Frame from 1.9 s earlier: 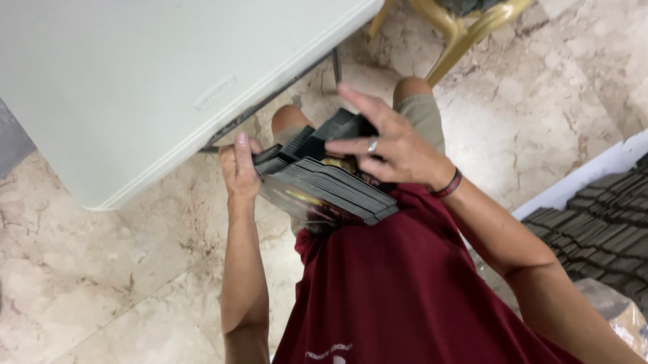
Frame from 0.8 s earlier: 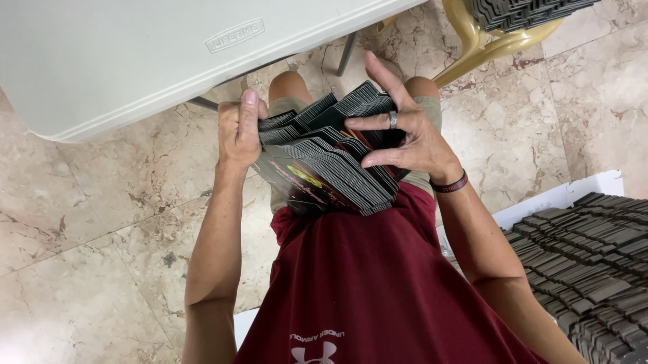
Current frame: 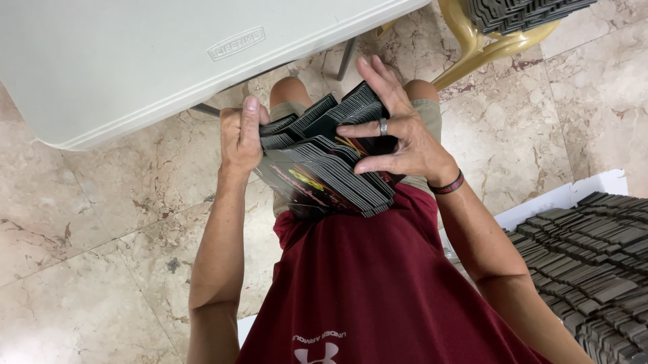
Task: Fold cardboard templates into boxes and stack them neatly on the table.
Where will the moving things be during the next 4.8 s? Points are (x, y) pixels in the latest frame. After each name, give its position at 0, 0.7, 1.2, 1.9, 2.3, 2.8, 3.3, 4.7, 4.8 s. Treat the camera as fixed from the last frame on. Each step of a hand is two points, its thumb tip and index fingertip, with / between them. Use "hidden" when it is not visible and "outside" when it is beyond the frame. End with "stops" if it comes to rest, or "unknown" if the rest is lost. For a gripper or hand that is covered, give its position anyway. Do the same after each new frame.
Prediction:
left hand: (250, 102)/(269, 133) (253, 102)/(272, 129) (252, 103)/(271, 132) (253, 101)/(272, 129) (254, 102)/(274, 127) (256, 101)/(274, 128) (256, 103)/(273, 130) (269, 68)/(279, 93) (272, 80)/(284, 107)
right hand: (354, 170)/(339, 132) (351, 139)/(334, 131) (349, 174)/(336, 136) (352, 184)/(332, 134) (344, 170)/(332, 136) (340, 190)/(324, 136) (341, 175)/(327, 139) (347, 155)/(336, 145) (363, 164)/(343, 157)

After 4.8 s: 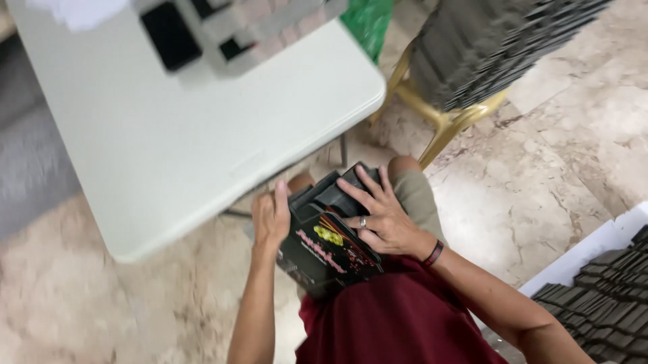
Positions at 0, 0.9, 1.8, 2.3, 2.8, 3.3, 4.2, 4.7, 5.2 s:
bundle of dark printed box templates: (326, 235) (345, 238) (246, 44) (279, 86) (294, 90) (277, 84) outside outside outside
thin batch of dark printed box templates: hidden (422, 107) outside stops
left hand: (277, 180)/(291, 199) (332, 217)/(321, 182) (212, 141)/(181, 122) (251, 152)/(239, 149) (268, 141)/(266, 140) (269, 139)/(262, 131) outside outside (170, 28)/(154, 8)
right hand: (355, 229)/(340, 227) (504, 144)/(502, 160) (364, 92)/(388, 12) (340, 83)/(349, 49) (348, 75)/(357, 40) (236, 84)/(216, 45) outside/(309, 15) outside outside

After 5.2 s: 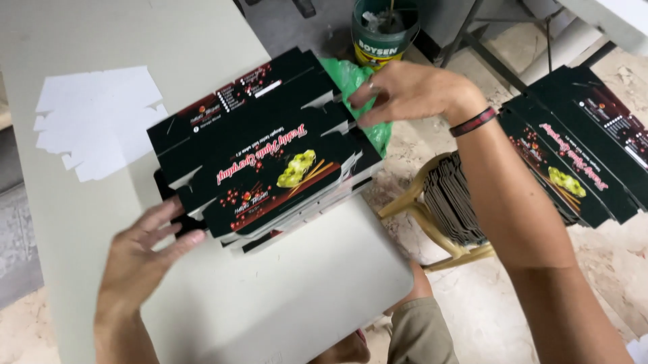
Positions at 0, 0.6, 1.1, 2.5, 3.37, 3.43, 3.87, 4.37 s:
bundle of dark printed box templates: (258, 147) (268, 140) (275, 136) (271, 138) stops
left hand: (195, 231)/(179, 198) (207, 209)/(196, 192) (218, 211)/(211, 216) (252, 226)/(206, 249) (366, 343)/(361, 325) outside/(397, 341) outside outside
right hand: (358, 120)/(352, 104) (360, 125)/(387, 111) (376, 147)/(383, 130) (361, 153)/(399, 142) unknown

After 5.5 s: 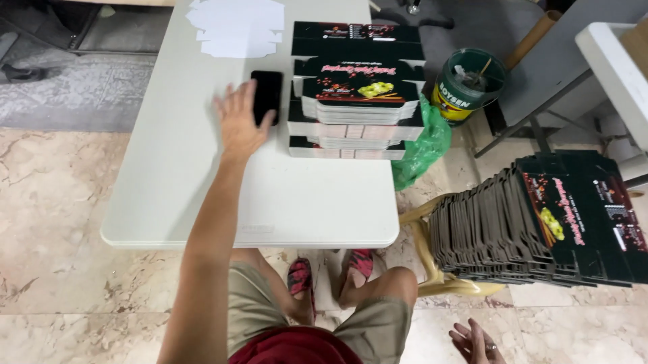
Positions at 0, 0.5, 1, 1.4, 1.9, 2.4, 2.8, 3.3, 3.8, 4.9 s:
bundle of dark printed box templates: hidden hidden hidden hidden (575, 224) (575, 224) (576, 218) (579, 215) (601, 211) (334, 168)
left hand: (272, 112)/(246, 84) (280, 118)/(263, 86) (347, 226)/(356, 212) (464, 248)/(471, 220) (539, 279)/(541, 229) (568, 307)/(546, 232) (559, 300)/(535, 229) (557, 293)/(533, 222) (557, 283)/(526, 220) (285, 167)/(299, 140)
right hand: (478, 328)/(469, 325) (560, 304)/(577, 308) (620, 217)/(621, 224) (629, 222)/(643, 241) (608, 228)/(638, 245) (595, 224)/(632, 232) (606, 219)/(647, 228) (603, 215)/(628, 236) (637, 203)/outside (393, 212)/(424, 190)

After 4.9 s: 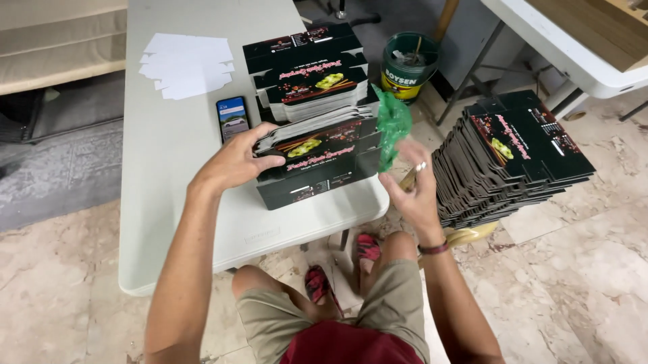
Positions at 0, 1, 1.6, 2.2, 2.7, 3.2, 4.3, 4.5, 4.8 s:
bundle of dark printed box templates: (316, 157) (318, 153) (316, 168) (308, 208) (301, 205) (300, 179) (296, 170) (294, 173) (300, 167)
left hand: (275, 166)/(279, 140) (282, 192)/(267, 171) (292, 190)/(268, 181) (292, 218)/(289, 214) (294, 220)/(279, 209) (277, 189)/(263, 125) (263, 183)/(247, 158) (266, 180)/(238, 144) (278, 180)/(260, 160)
right hand: (377, 176)/(394, 148) (424, 128)/(407, 116) (302, 172)/(306, 129) (314, 219)/(325, 204) (303, 218)/(318, 201) (308, 156)/(317, 135) (322, 163)/(334, 137) (319, 162)/(332, 125) (323, 149)/(334, 127)

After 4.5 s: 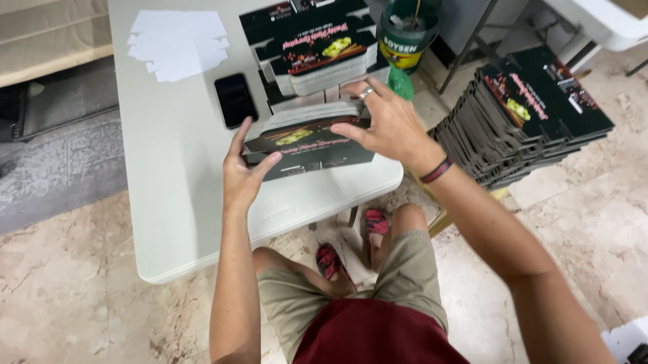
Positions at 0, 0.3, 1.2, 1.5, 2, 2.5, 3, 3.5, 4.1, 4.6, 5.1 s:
bundle of dark printed box templates: (309, 144) (314, 138) (322, 136) (348, 188) (352, 288) (345, 303) (342, 324) (346, 318) (351, 315) (347, 319) (346, 311)
left hand: (281, 153)/(248, 117) (293, 153)/(271, 134) (294, 159)/(280, 147) (291, 222)/(284, 194) (339, 271)/(321, 271) (322, 300)/(312, 290) (291, 288)/(283, 272) (300, 266)/(303, 276) (275, 261)/(288, 287) (267, 271)/(284, 294) (264, 267)/(277, 292)
right hand: (336, 129)/(348, 89) (340, 115)/(349, 91) (297, 147)/(311, 115) (360, 172)/(393, 164) (368, 261)/(394, 210) (341, 266)/(367, 257) (323, 300)/(344, 277) (320, 309)/(342, 283) (388, 326)/(379, 307) (381, 321)/(370, 308) (380, 289)/(364, 280)

